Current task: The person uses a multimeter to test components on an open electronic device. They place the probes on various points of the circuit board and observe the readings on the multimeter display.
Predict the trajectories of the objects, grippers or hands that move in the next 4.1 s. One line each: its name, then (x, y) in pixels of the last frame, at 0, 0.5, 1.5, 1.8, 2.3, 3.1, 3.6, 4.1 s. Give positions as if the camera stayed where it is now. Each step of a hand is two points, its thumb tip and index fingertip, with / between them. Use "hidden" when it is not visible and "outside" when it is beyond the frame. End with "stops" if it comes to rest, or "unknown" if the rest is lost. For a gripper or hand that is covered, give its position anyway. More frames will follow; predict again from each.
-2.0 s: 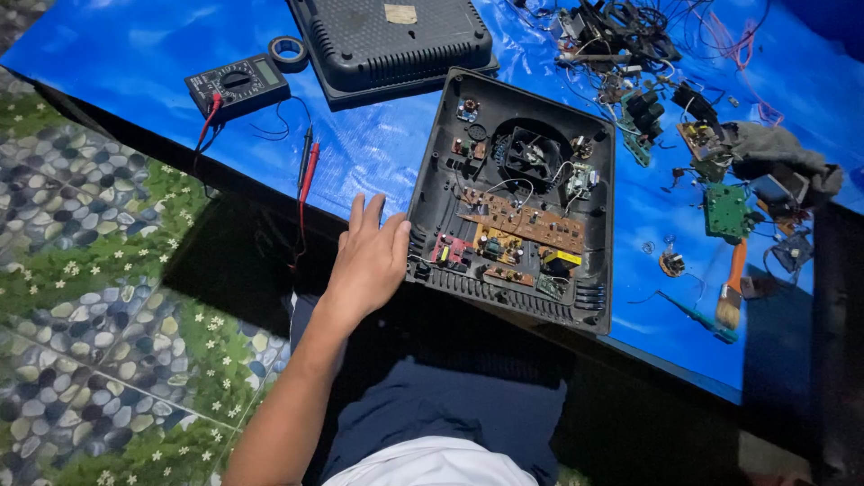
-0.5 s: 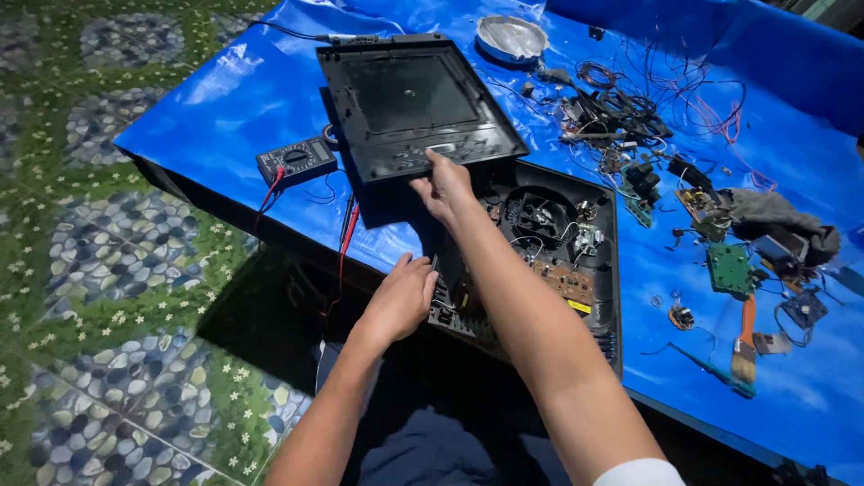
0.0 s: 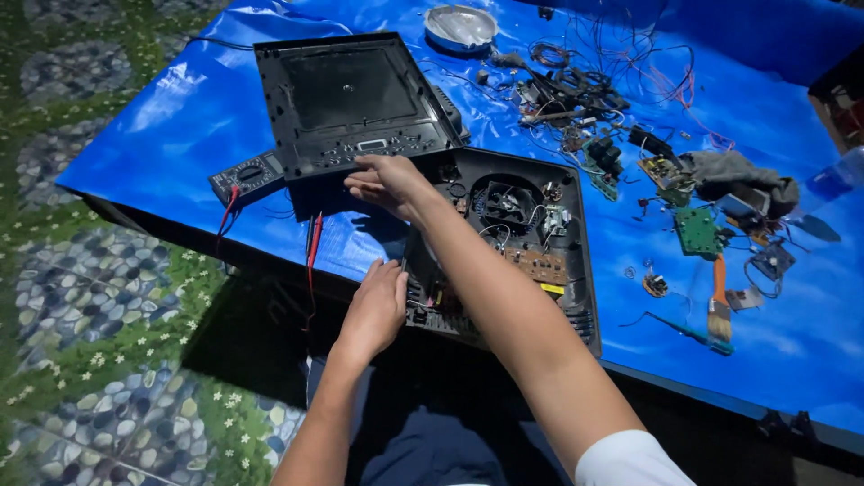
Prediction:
open black device base with circuit boards: (513, 250) (499, 248) (536, 265) (530, 259) stops
left hand: (409, 272)/(405, 272) (410, 271)/(411, 274) (449, 277)/(442, 283) (402, 285)/(410, 274) (324, 342)/(295, 346) (333, 338)/(307, 344) (324, 342)/(296, 343) (321, 344)/(310, 345)
right hand: (356, 154)/(362, 170) (475, 219)/(483, 181) (631, 332)/(628, 313) (681, 336)/(675, 322) (750, 347)/(756, 338) (693, 312)/(683, 298) (716, 312)/(707, 300) (774, 273)/(796, 266)

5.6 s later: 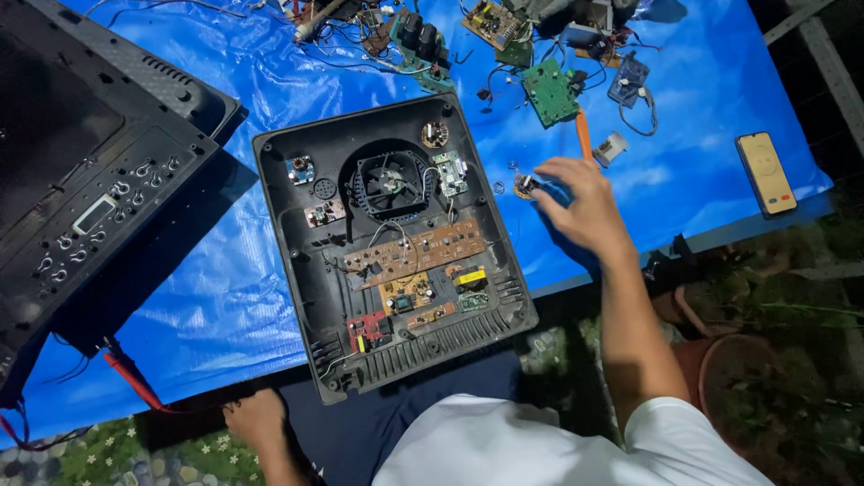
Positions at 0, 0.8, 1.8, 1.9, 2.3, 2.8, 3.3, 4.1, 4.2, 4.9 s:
black multimeter probe: (120, 365) (120, 365) (120, 365) (120, 365) (120, 365) (120, 365) (120, 365) (120, 378) (120, 379) (101, 394)
left hand: (255, 397)/(242, 394) (256, 401)/(239, 393) (280, 427)/(303, 413) (308, 435)/(328, 415) (387, 427)/(394, 414) (308, 453)/(320, 444) outside (145, 408)/(120, 428) (146, 406)/(129, 422) (142, 412)/(150, 422)
right hand: (533, 194)/(534, 171) (512, 236)/(517, 222) (466, 328)/(458, 305) (426, 371)/(421, 355) (383, 413)/(390, 407) (572, 221)/(573, 219) (563, 206)/(561, 201) (555, 208)/(554, 197) (553, 210)/(551, 198) (549, 225)/(547, 212)

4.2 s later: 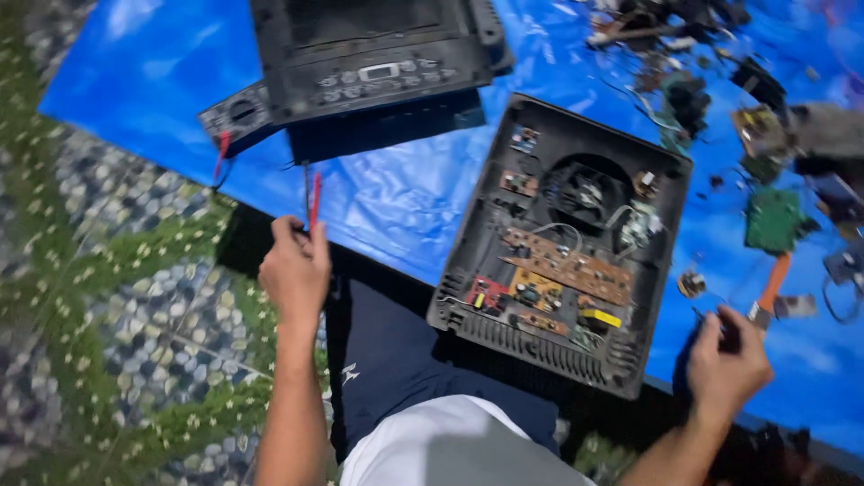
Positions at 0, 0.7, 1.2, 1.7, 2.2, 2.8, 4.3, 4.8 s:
red multimeter probe: (316, 203) (299, 200) (328, 220) (390, 230) (546, 360) (524, 337) (362, 249) (339, 195)
black multimeter probe: (306, 193) (282, 194) (330, 204) (403, 206) (544, 320) (572, 348) hidden (394, 222)
left hand: (319, 224)/(300, 226) (302, 227)/(296, 237) (330, 254)/(325, 262) (383, 265)/(379, 266) (515, 374)/(492, 377) (497, 356)/(471, 365) (324, 256)/(344, 275) (376, 236)/(358, 217)
right hand: (718, 316)/(724, 306) (717, 325)/(720, 314) (709, 320)/(714, 309) (707, 323)/(711, 311) (527, 347)/(523, 332) (538, 353)/(540, 343) (481, 321)/(480, 290) (407, 256)/(401, 204)

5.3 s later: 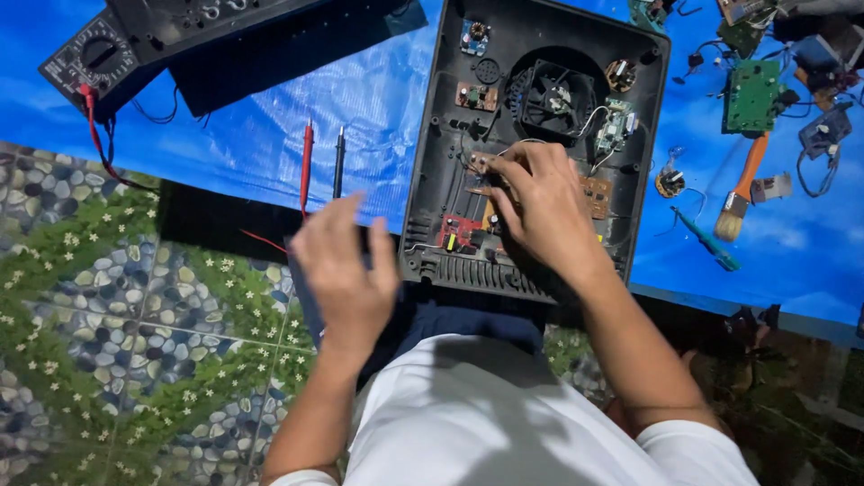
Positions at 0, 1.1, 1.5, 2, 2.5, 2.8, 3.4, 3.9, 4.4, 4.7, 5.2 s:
left hand: (383, 221)/(364, 193) (493, 243)/(472, 189) (488, 243)/(472, 192) (487, 241)/(473, 190) (487, 242)/(472, 192) (487, 242)/(474, 191) (489, 243)/(477, 193) (491, 242)/(481, 188) (474, 244)/(468, 206) (414, 235)/(415, 212) (408, 251)/(416, 238)
right hand: (492, 193)/(490, 166) (482, 186)/(479, 176) (483, 189)/(487, 183) (513, 164)/(500, 141) (485, 190)/(479, 177) (487, 187)/(490, 177) (508, 173)/(511, 169) (749, 252)/(752, 248) (771, 330)/(770, 331) (776, 323)/(802, 340) (565, 209)/(571, 186)

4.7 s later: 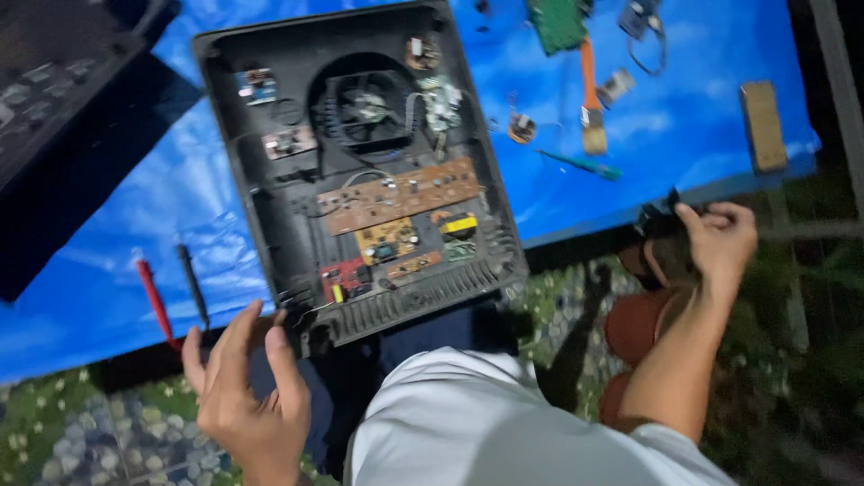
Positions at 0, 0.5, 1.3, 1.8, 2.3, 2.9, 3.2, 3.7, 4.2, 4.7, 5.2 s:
left hand: (271, 327)/(262, 303) (275, 345)/(275, 330) (257, 366)/(259, 351) (260, 368)/(263, 352) (262, 378)/(263, 361) (268, 373)/(266, 358) (267, 370)/(265, 354) (290, 348)/(289, 332) (275, 358)/(277, 342) (183, 385)/(170, 365) (154, 395)/(169, 377)
right hand: (685, 203)/(712, 208) (417, 221)/(410, 198) (355, 204)/(362, 196) (355, 202)/(359, 191) (363, 190)/(376, 193) (614, 104)/(619, 96) (634, 130)/(648, 116) (412, 192)/(398, 182) (394, 215)/(371, 210) (406, 218)/(399, 211) (396, 212)/(383, 209)

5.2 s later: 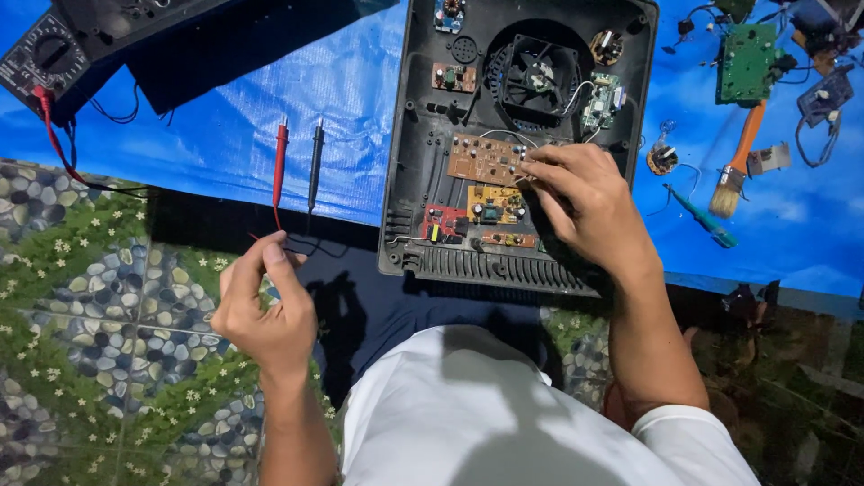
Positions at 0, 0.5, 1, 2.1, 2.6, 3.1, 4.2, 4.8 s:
red multimeter probe: (279, 165) (279, 165) (279, 165) (300, 176) (301, 178) (408, 275) (453, 285) (517, 319)
black multimeter probe: (316, 165) (316, 165) (316, 165) (291, 154) (279, 162) (420, 250) (477, 271) hidden
left hand: (268, 246)/(284, 236) (284, 252)/(299, 245) (285, 250)/(297, 238) (313, 190)/(306, 202) (309, 190)/(288, 190) (433, 280)/(427, 284) (422, 295)/(421, 264) (219, 246)/(204, 241)
right hand: (531, 182)/(523, 173) (534, 194)/(525, 188) (530, 191)/(527, 179) (488, 229)/(479, 212) (478, 245)/(468, 228) (432, 269)/(429, 242) (488, 240)/(476, 241) (511, 271)/(516, 266)

